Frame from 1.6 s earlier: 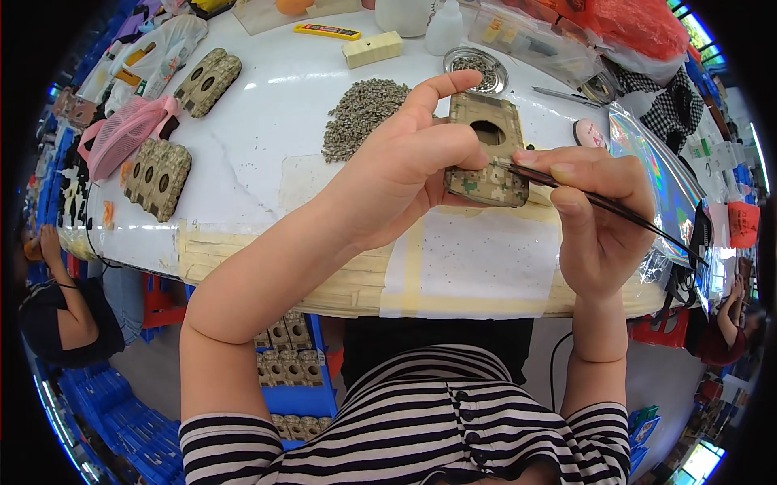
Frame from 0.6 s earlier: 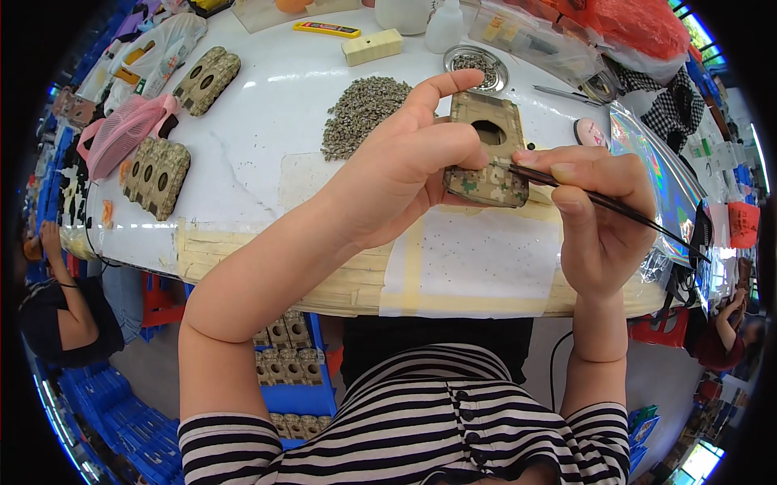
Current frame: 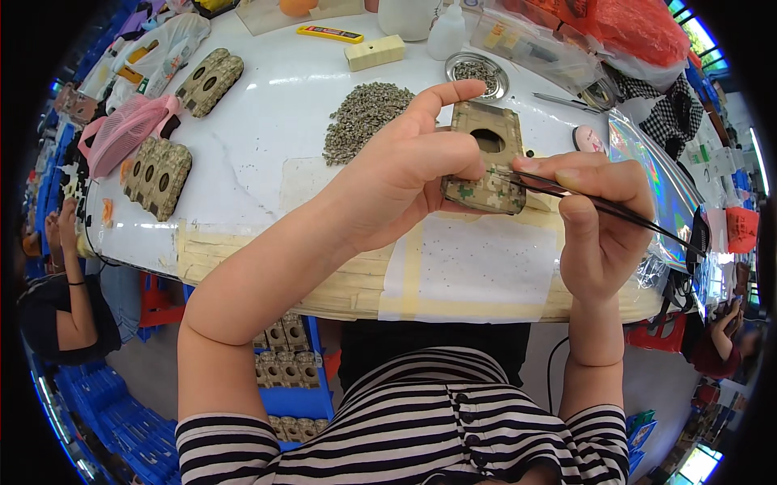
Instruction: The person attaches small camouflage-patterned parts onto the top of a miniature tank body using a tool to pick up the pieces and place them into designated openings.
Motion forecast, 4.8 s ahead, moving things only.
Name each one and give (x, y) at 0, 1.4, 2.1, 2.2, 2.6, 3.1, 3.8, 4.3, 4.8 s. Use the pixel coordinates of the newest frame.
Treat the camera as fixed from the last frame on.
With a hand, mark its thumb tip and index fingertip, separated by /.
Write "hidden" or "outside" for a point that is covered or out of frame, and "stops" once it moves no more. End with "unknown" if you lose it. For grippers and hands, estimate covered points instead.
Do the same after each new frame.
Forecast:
camouflage miniature tank body: (487, 159) (499, 152) (497, 153) (496, 153) (495, 152) (495, 153) (495, 152) (492, 147) (490, 143)
black tweezers: (601, 202) (604, 195) (603, 195) (602, 195) (602, 194) (600, 194) (605, 192) (607, 194) (648, 193)
left hand: (470, 164)/(480, 102) (466, 91)/(490, 92) stops
right hand: (549, 199)/(564, 176) (557, 188)/(572, 169) (557, 186)/(570, 168) (556, 186)/(569, 169) (554, 183)/(566, 170) (553, 185)/(563, 173) (562, 182)/(568, 167) (564, 185)/(571, 170) (633, 190)/(621, 163)

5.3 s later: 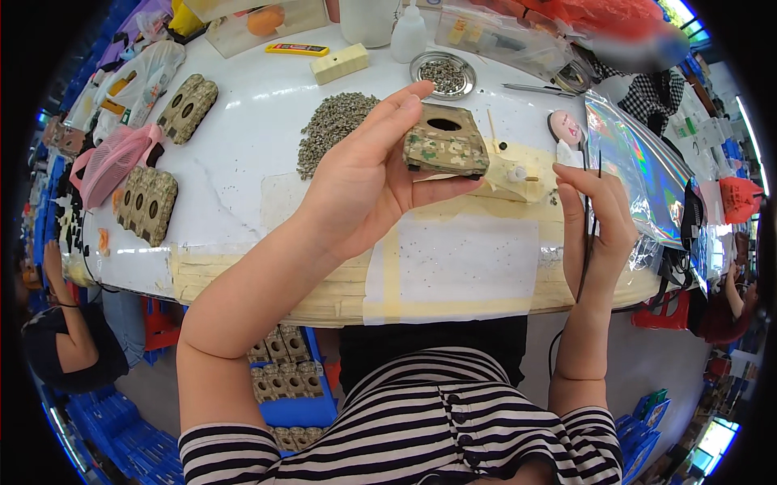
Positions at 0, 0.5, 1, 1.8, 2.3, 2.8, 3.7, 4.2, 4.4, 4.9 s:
camouflage miniature tank body: (446, 139) (450, 146) (460, 158) (462, 160) (454, 151) (442, 141) (429, 136) (435, 137) stops
black tweezers: (590, 216) (581, 213) (592, 198) (587, 198) (580, 205) (590, 265) (555, 294) stops
thin glue applicator with wooden handle: (531, 179) (541, 173) (544, 162) (540, 161) (545, 170) (534, 175) stops
left hand: (407, 97)/(435, 90) (414, 102)/(440, 96) (422, 110)/(452, 100) (427, 110)/(452, 100) (417, 105)/(443, 87) (405, 100)/(439, 88) (396, 103)/(432, 89) (396, 100)/(437, 95) (398, 98)/(430, 94) (401, 100)/(431, 93)
right hand: (563, 185)/(567, 172) (550, 179)/(559, 172) (557, 161)/(553, 151) (552, 160)/(547, 150) (553, 166)/(563, 167) (580, 248)/(593, 207) (524, 271)/(540, 265) stops

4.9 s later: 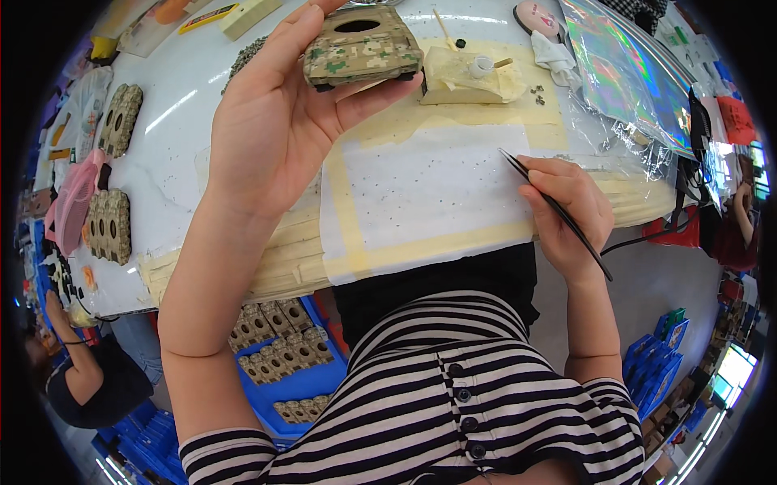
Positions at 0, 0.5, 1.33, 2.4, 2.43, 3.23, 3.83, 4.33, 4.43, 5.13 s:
black tweezers: (560, 210) (564, 209) (569, 200) (593, 165) (593, 161) (623, 147) outside outside stops
left hand: (300, 17)/(343, 2) (296, 17)/outside (292, 9)/outside (288, 8)/outside (286, 8)/outside (294, 10)/outside (290, 5)/outside (295, 6)/outside stops
right hand: (518, 186)/(536, 178) (522, 185)/(540, 178) (528, 183)/(539, 173) (559, 154)/(557, 154) (559, 152)/(556, 153) (604, 126)/(588, 132) outside outside/(482, 6) outside/(481, 6) outside/(477, 5)

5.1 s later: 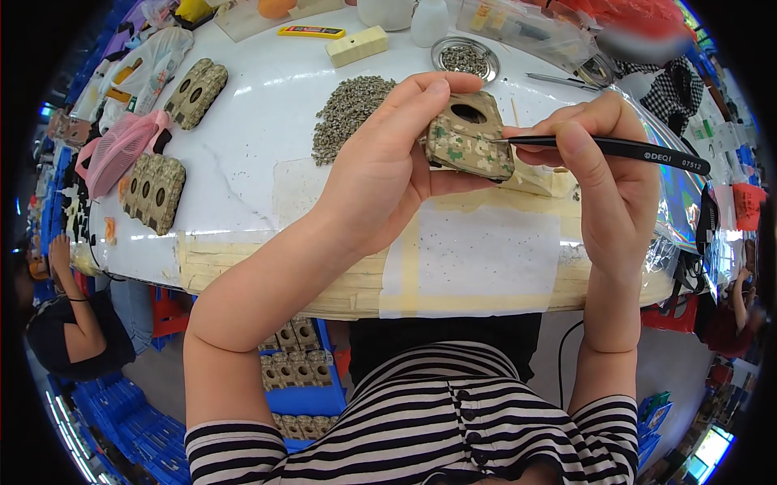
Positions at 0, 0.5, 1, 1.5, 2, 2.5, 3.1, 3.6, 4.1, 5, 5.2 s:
camouflage miniature tank body: (469, 135) (468, 134) (465, 131) (462, 128) (457, 130) (465, 145) (465, 147) (463, 144) (448, 119) (449, 103) (449, 104)
black tweezers: (606, 145) (605, 147) (606, 148) (639, 209) (611, 217) (613, 191) (634, 200) (648, 206) (596, 212) (529, 254) (538, 258)
thin glue applicator with wooden handle: (560, 171) (560, 171) (560, 171) (560, 171) (570, 170) (557, 149) (587, 155) (606, 160) (557, 172) stops
right hand: (574, 127)/(565, 137) (574, 129)/(566, 137) (575, 132)/(565, 136) (618, 167)/(609, 155) (581, 174)/(590, 167) (586, 148)/(561, 137) unknown

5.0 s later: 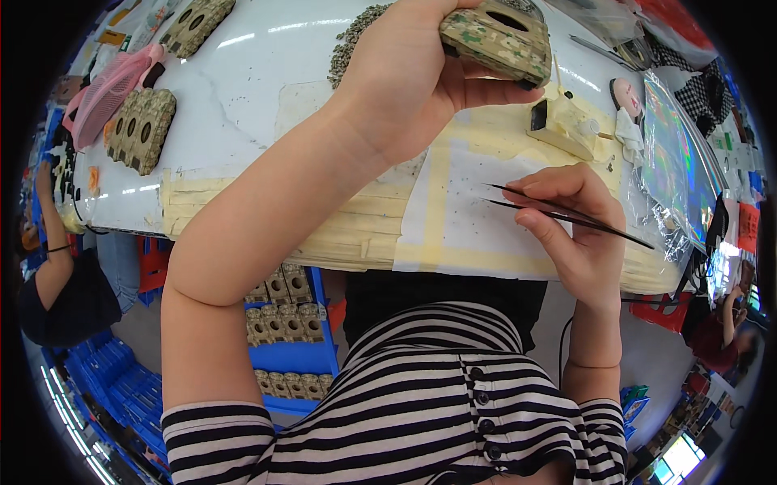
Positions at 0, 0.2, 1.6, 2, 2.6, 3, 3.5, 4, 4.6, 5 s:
camouflage miniature tank body: (500, 39) (501, 39) (507, 42) (507, 42) (507, 42) (500, 55) (504, 69) stops
black tweezers: (571, 216) (579, 222) (548, 224) (548, 225) (558, 228) (698, 190) (671, 145) (667, 144) stops
right hand: (519, 216)/(532, 198) (528, 216)/(543, 204) (501, 217)/(507, 214) (501, 219)/(507, 216) (515, 220)/(520, 217) (699, 163)/(672, 162) (656, 113)/(636, 117) (646, 111)/(631, 113) stops

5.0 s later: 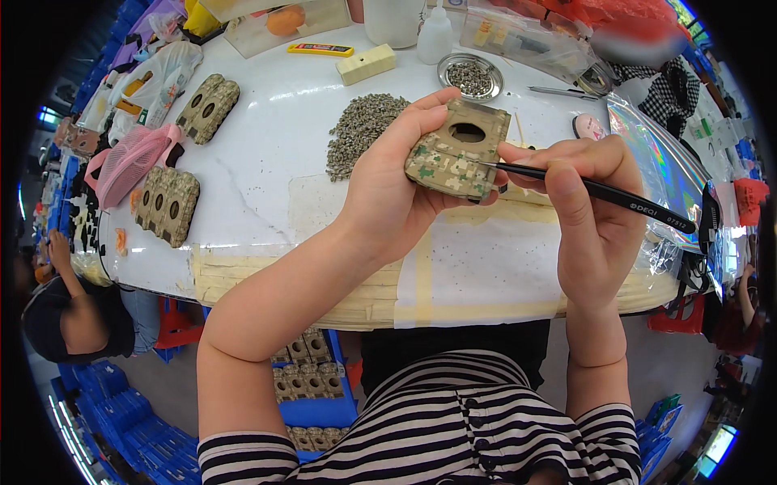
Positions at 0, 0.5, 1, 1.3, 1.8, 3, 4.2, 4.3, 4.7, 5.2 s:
camouflage miniature tank body: (460, 149) (460, 149) (461, 149) (461, 149) (461, 149) (462, 149) (462, 150) (462, 150) (464, 151) (317, 62)
black tweezers: (591, 187) (592, 186) (591, 187) (592, 187) (591, 186) (591, 187) (593, 188) (593, 188) (599, 187) (633, 188)
left hand: (431, 102)/(465, 96) (433, 105)/(464, 97) (434, 104)/(467, 97) (433, 105)/(465, 96) (432, 105)/(466, 96) (434, 105)/(468, 96) (439, 109)/(462, 98) (439, 108)/(462, 98) (441, 109)/(463, 96) (306, 40)/(319, 31)
right hand: (562, 168)/(557, 171) (565, 167)/(559, 170) (565, 167)/(558, 171) (565, 167)/(557, 171) (566, 165)/(558, 169) (562, 171)/(557, 173) (566, 171)/(560, 174) (567, 171)/(561, 178) (589, 169)/(573, 171) (631, 172)/(616, 166)

